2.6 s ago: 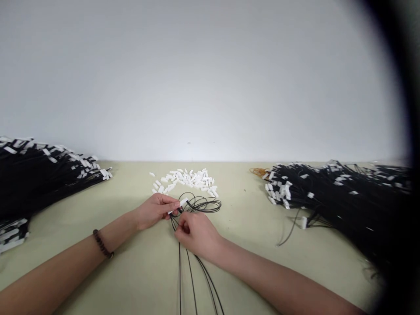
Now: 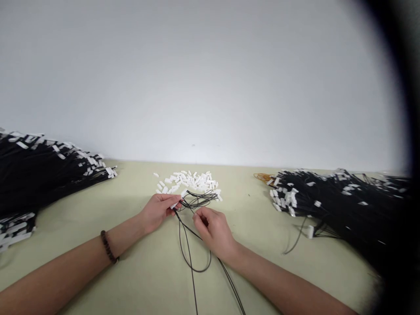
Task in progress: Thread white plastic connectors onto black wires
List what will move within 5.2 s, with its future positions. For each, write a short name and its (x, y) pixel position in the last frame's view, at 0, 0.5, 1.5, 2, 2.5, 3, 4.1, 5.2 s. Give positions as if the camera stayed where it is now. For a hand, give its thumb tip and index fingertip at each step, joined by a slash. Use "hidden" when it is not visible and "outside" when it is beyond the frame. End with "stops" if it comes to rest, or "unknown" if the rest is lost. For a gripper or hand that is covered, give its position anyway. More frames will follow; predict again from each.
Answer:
black wire harness with two white connectors: (191, 204) (191, 204) (198, 202) (187, 193) (207, 240) (204, 217) (201, 212) (196, 209)
left hand: (181, 197)/(184, 201) (182, 198)/(185, 202) (189, 212)/(191, 217) (180, 190)/(183, 192) (190, 230)/(189, 237) (190, 217)/(188, 227) (189, 214)/(187, 225) (185, 205)/(184, 213)
right hand: (198, 216)/(199, 223) (197, 218)/(196, 224) (199, 217)/(201, 225) (193, 218)/(190, 222) (210, 196)/(199, 199) (178, 236)/(181, 237) (187, 230)/(186, 240) (264, 148)/(257, 145)

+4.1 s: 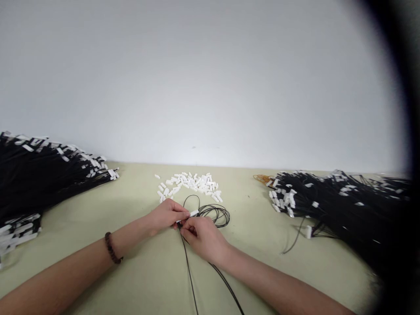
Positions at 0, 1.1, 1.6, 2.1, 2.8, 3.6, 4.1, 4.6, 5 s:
black wire harness with two white connectors: (202, 213) (197, 210) (193, 205) (194, 205) (195, 204) (195, 204) (199, 206) (180, 178) (208, 235)
left hand: (191, 214)/(188, 225) (187, 206)/(186, 213) (183, 200)/(184, 207) (184, 201)/(186, 207) (184, 202)/(187, 207) (186, 204)/(188, 208) (192, 214)/(194, 220) (167, 174)/(170, 175) (195, 227)/(193, 236)
right hand: (188, 230)/(187, 239) (262, 151)/(255, 148) (199, 214)/(199, 220) (200, 217)/(201, 224) (199, 218)/(203, 224) (199, 219)/(200, 223) (198, 220)/(199, 224) (201, 230)/(193, 230) (212, 194)/(198, 199)

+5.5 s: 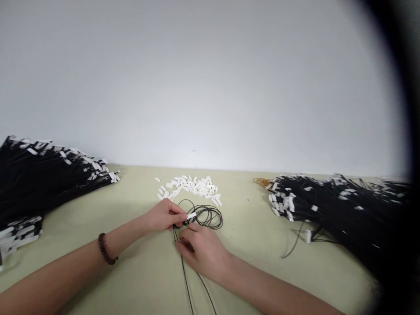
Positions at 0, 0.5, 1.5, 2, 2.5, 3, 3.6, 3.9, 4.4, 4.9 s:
black wire harness with two white connectors: (199, 216) (195, 211) (190, 206) (190, 206) (189, 205) (189, 206) (191, 206) (195, 207) (199, 207) (183, 188)
left hand: (189, 216)/(186, 225) (186, 210)/(185, 217) (182, 198)/(184, 204) (182, 194)/(185, 201) (182, 195)/(185, 201) (182, 196)/(184, 202) (187, 197)/(188, 206) (191, 201)/(191, 214) (195, 209)/(195, 224) (175, 179)/(178, 182)
right hand: (184, 242)/(185, 245) (191, 243)/(186, 239) (213, 199)/(209, 200) (204, 220)/(201, 225) (201, 216)/(201, 223) (201, 216)/(200, 224) (202, 216)/(202, 222) (201, 216)/(201, 222) (199, 219)/(197, 223) (193, 224)/(187, 230)

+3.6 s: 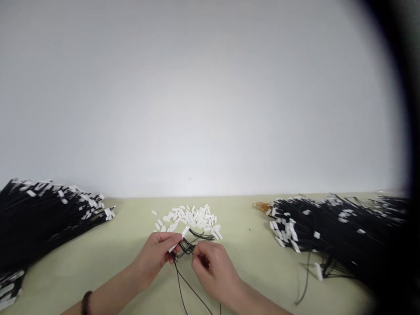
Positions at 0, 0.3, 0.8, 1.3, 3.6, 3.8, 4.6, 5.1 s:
black wire harness with two white connectors: (188, 244) (192, 246) (196, 245) (179, 224) (183, 247) (178, 236) stops
left hand: (183, 235)/(185, 245) (187, 239)/(188, 254) (191, 248)/(192, 266) (170, 216)/(173, 218) (174, 235)/(175, 244) (171, 224)/(172, 233) (170, 216)/(174, 225) (171, 218)/(176, 227)
right hand: (200, 256)/(200, 264) (199, 256)/(199, 263) (197, 260)/(195, 265) (190, 266)/(184, 275) unknown

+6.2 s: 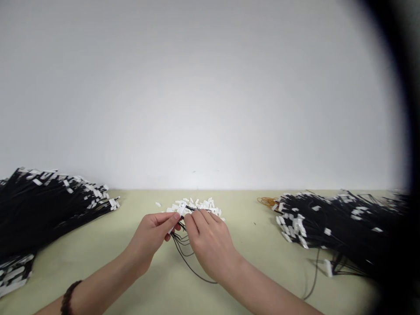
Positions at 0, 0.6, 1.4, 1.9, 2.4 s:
black wire harness with two white connectors: (182, 234) (181, 238) (179, 199) (211, 272) (208, 280)
left hand: (179, 214)/(183, 226) (179, 217)/(182, 232) (148, 188)/(152, 190) (199, 286)/(195, 305) unknown
right hand: (197, 228)/(189, 227) (192, 229)/(187, 231) (197, 232)/(194, 224) (201, 221)/(195, 226) (210, 301)/(208, 286)

